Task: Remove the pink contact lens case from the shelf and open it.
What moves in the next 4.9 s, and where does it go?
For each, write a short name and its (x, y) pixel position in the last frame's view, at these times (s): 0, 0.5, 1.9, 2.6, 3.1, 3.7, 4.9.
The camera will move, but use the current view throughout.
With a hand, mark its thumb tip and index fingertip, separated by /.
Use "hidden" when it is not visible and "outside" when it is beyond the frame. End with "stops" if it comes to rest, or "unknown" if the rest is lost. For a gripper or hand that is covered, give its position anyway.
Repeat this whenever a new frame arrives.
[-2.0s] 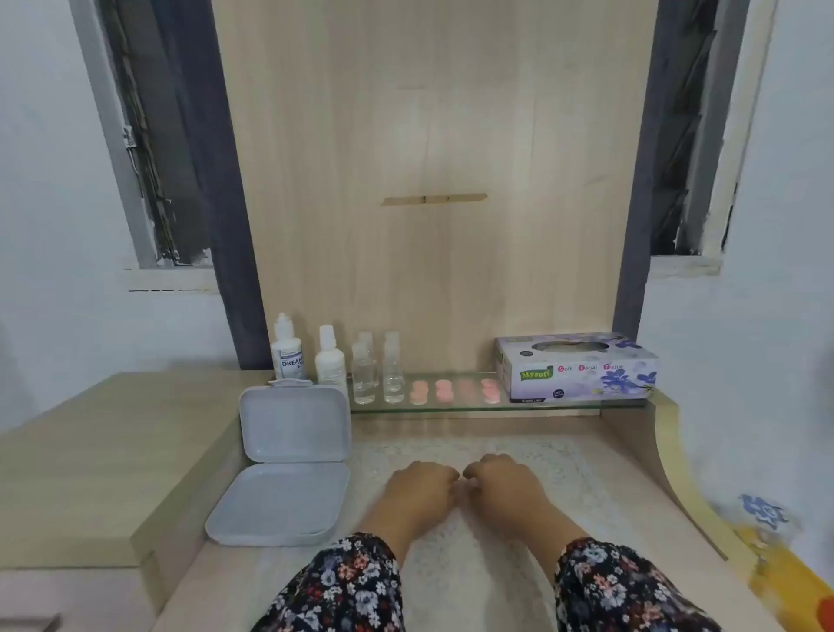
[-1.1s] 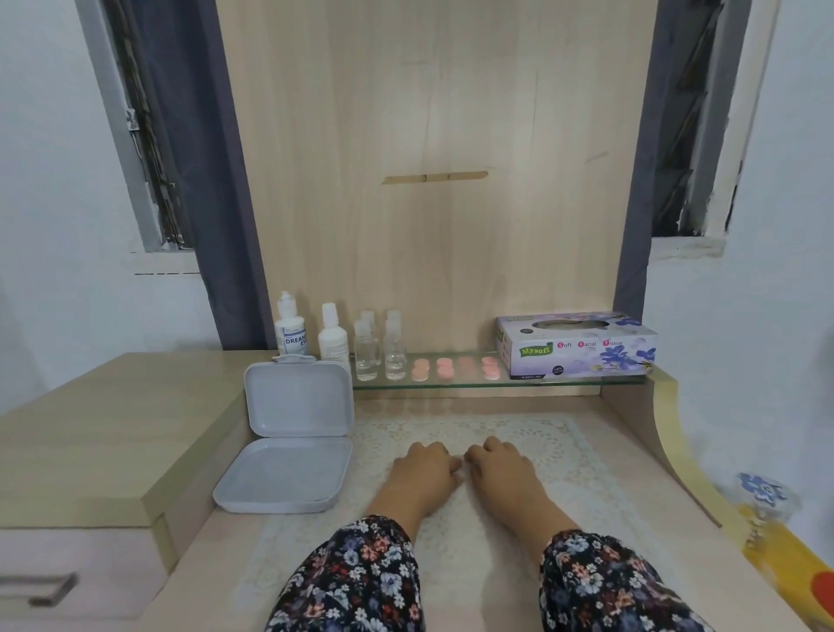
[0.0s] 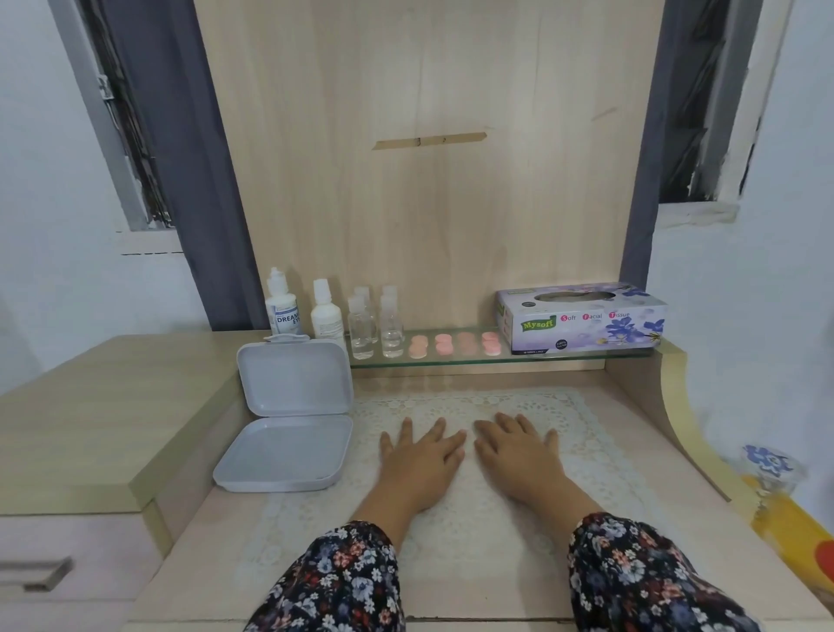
white contact lens case base: (418, 349) (418, 349) (419, 346) (469, 434) stops
pink lens case cap: (417, 352) (417, 352) (419, 347) (459, 431) stops
pink lens case cap: (418, 340) (418, 340) (419, 337) (478, 429) stops
left hand: (460, 446)/(464, 425) (461, 449)/(464, 428) (417, 346)/(411, 350) (458, 433)/(467, 429) (456, 430)/(459, 407) (461, 429)/(457, 424) (462, 434)/(460, 407)
right hand: (481, 432)/(476, 414) (482, 435)/(477, 417) (467, 401)/(460, 400) (496, 420)/(482, 408) (470, 436)/(466, 423) (471, 444)/(471, 434) (470, 444)/(471, 434)

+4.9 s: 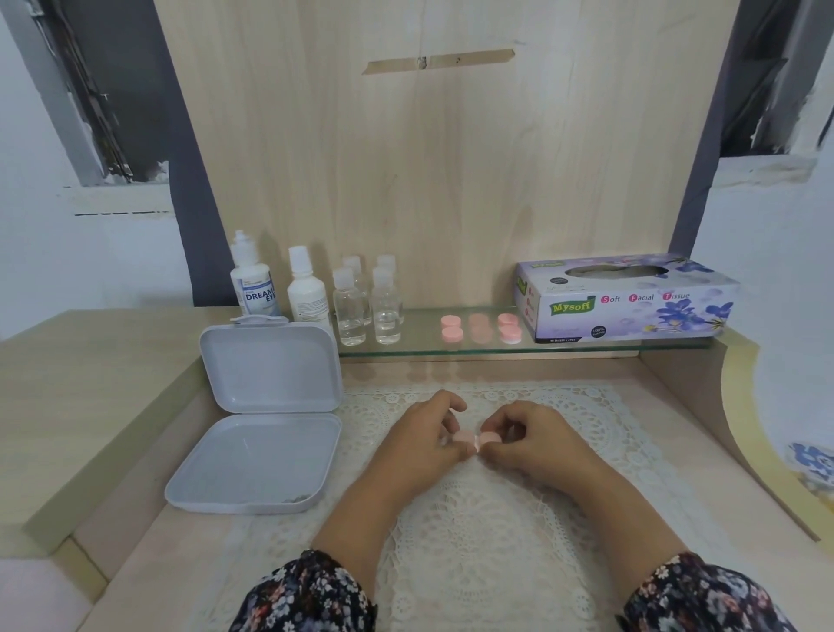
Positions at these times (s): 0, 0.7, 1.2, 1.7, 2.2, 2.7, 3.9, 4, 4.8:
pink lens case cap: (464, 438) (458, 424) (454, 414) (454, 414) (454, 414) (454, 414) (454, 414) (454, 414) (477, 408)
left hand: (473, 440)/(471, 406) (439, 415)/(437, 419) (459, 438)/(460, 424) (471, 446)/(469, 431) stops
right hand: (483, 453)/(485, 440) (484, 448)/(485, 439) (484, 450)/(484, 439) (489, 454)/(474, 425) (483, 453)/(470, 405) (475, 450)/(477, 393) (522, 411)/(503, 395) (506, 403)/(489, 389) (500, 394)/(478, 396)

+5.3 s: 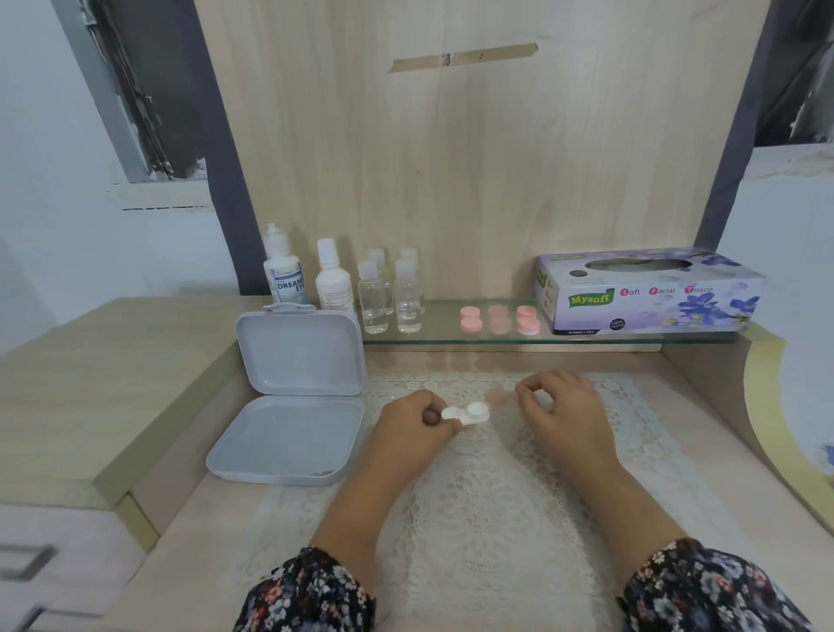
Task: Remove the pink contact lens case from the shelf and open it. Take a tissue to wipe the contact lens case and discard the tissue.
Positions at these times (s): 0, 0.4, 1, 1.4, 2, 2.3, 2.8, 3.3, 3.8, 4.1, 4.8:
white contact lens case base: (465, 414) (367, 389) (328, 407) (341, 386) (488, 411) (491, 423) (491, 426) (501, 425) stops
left hand: (460, 419)/(454, 415) (358, 394)/(353, 392) (293, 434)/(301, 426) (333, 402)/(323, 400) (477, 409)/(474, 400) (483, 419)/(476, 407) (485, 424)/(477, 407) (480, 380)/(480, 393) (569, 280)/(575, 281) (560, 289)/(576, 279) (566, 288)/(575, 293)
right hand: (524, 388)/(518, 395) (501, 385)/(494, 398) (453, 402)/(446, 412) (468, 384)/(462, 395) (527, 393)/(519, 404) (528, 391)/(520, 404) (527, 391)/(520, 407) (553, 341)/(546, 348) (605, 264)/(616, 279) (584, 270)/(621, 271) (580, 255)/(595, 260)

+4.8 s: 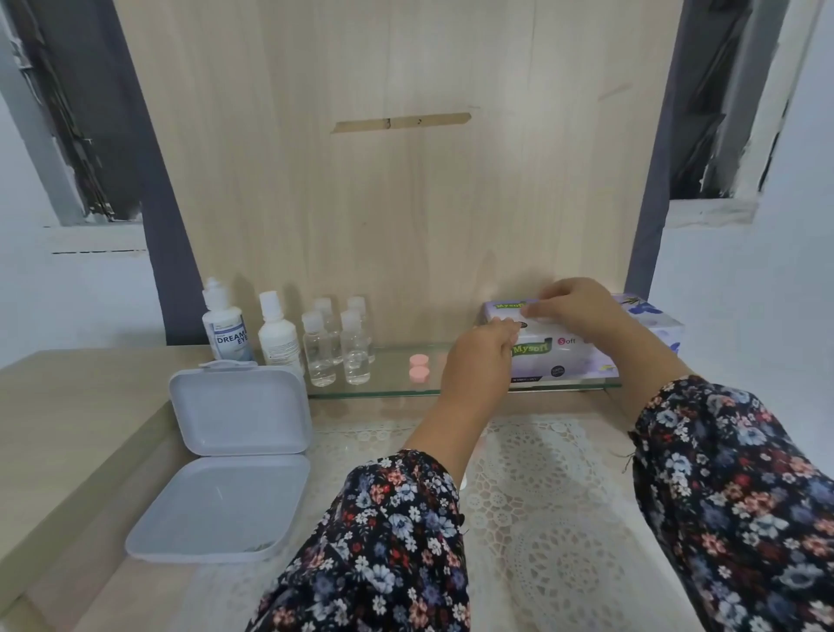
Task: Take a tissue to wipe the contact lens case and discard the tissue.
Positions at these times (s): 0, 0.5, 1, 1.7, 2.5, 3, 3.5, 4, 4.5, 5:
white tissue: hidden (564, 272) (467, 385) (392, 422) (435, 457) (426, 441) (436, 460) (426, 458) (444, 474) (403, 436)
left hand: (507, 339)/(517, 342) (517, 339)/(512, 314) (458, 420)/(458, 401) (357, 422)/(371, 408) (421, 455)/(413, 402) (421, 445)/(404, 399) (430, 448)/(432, 424) (410, 445)/(400, 456) (448, 475)/(428, 474) (396, 438)/(403, 444)
right hand: (520, 305)/(535, 308) (598, 237)/(588, 239) (486, 360)/(475, 359) (464, 447)/(460, 462) (449, 454)/(440, 428) (447, 447)/(439, 430) (448, 448)/(442, 435) (452, 491)/(444, 473) (449, 483)/(446, 484) (447, 485)/(446, 475)

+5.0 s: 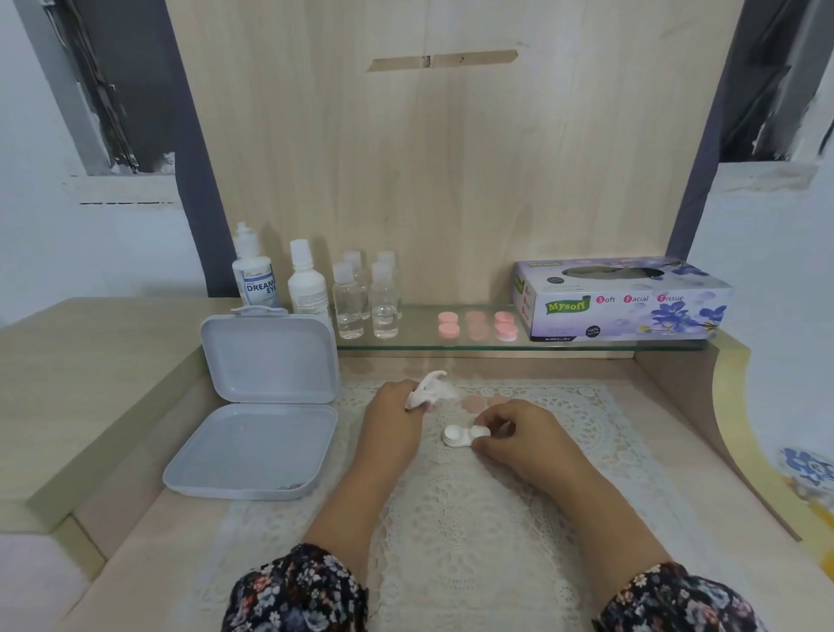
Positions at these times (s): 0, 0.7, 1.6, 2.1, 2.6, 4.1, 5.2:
white tissue: (431, 391) (478, 435) (443, 400) (461, 419) (459, 426) (442, 405) (472, 408)
left hand: (424, 392)/(431, 399) (464, 430)/(464, 399) (422, 410)/(442, 392) (445, 415)/(447, 425) (460, 415)/(462, 414) (437, 398)/(439, 389) (467, 410)/(476, 399)
right hand: (475, 439)/(474, 430) (480, 440)/(473, 430) (475, 442)/(475, 433) (474, 440)/(474, 433) (473, 440)/(475, 434) (475, 442)/(475, 433) (484, 447)/(483, 402)

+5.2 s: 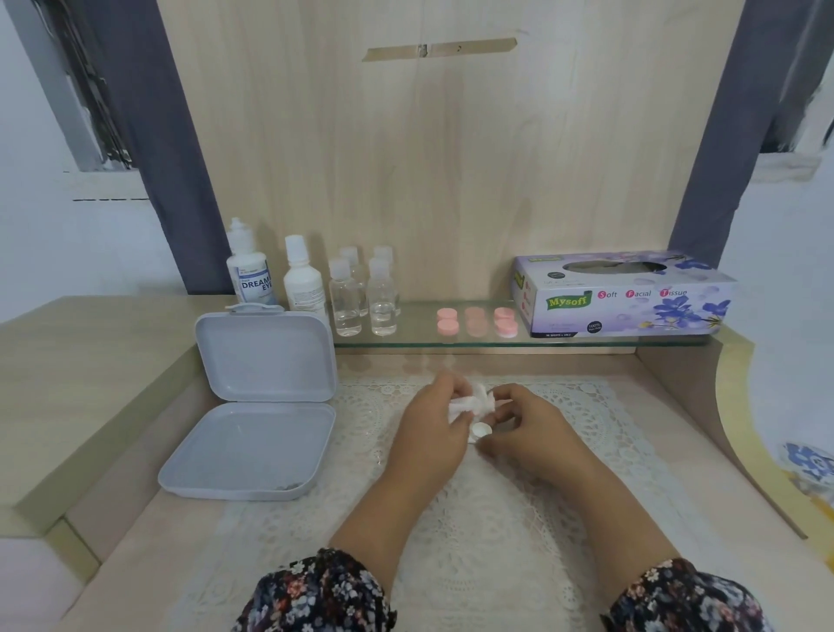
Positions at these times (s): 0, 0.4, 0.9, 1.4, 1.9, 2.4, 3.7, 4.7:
white contact lens case base: (476, 433) (474, 433) (473, 433) (471, 434) (471, 438) (471, 436) (469, 436) (464, 406)
white tissue: (472, 405) (491, 426) (478, 420) (463, 405) (463, 424) (457, 422) (435, 402) (457, 429)
left hand: (466, 408)/(475, 397) (469, 425)/(487, 397) (469, 413)/(481, 405) (453, 399)/(466, 392) (453, 433)/(474, 402) (459, 442)/(455, 404) (421, 408)/(430, 412) (471, 421)/(470, 398)
right hand: (484, 445)/(482, 399) (480, 441)/(482, 399) (482, 444)/(483, 401) (483, 444)/(478, 402) (472, 445)/(474, 403) (473, 445)/(474, 409) (471, 442)/(475, 405) (468, 419)/(479, 380)

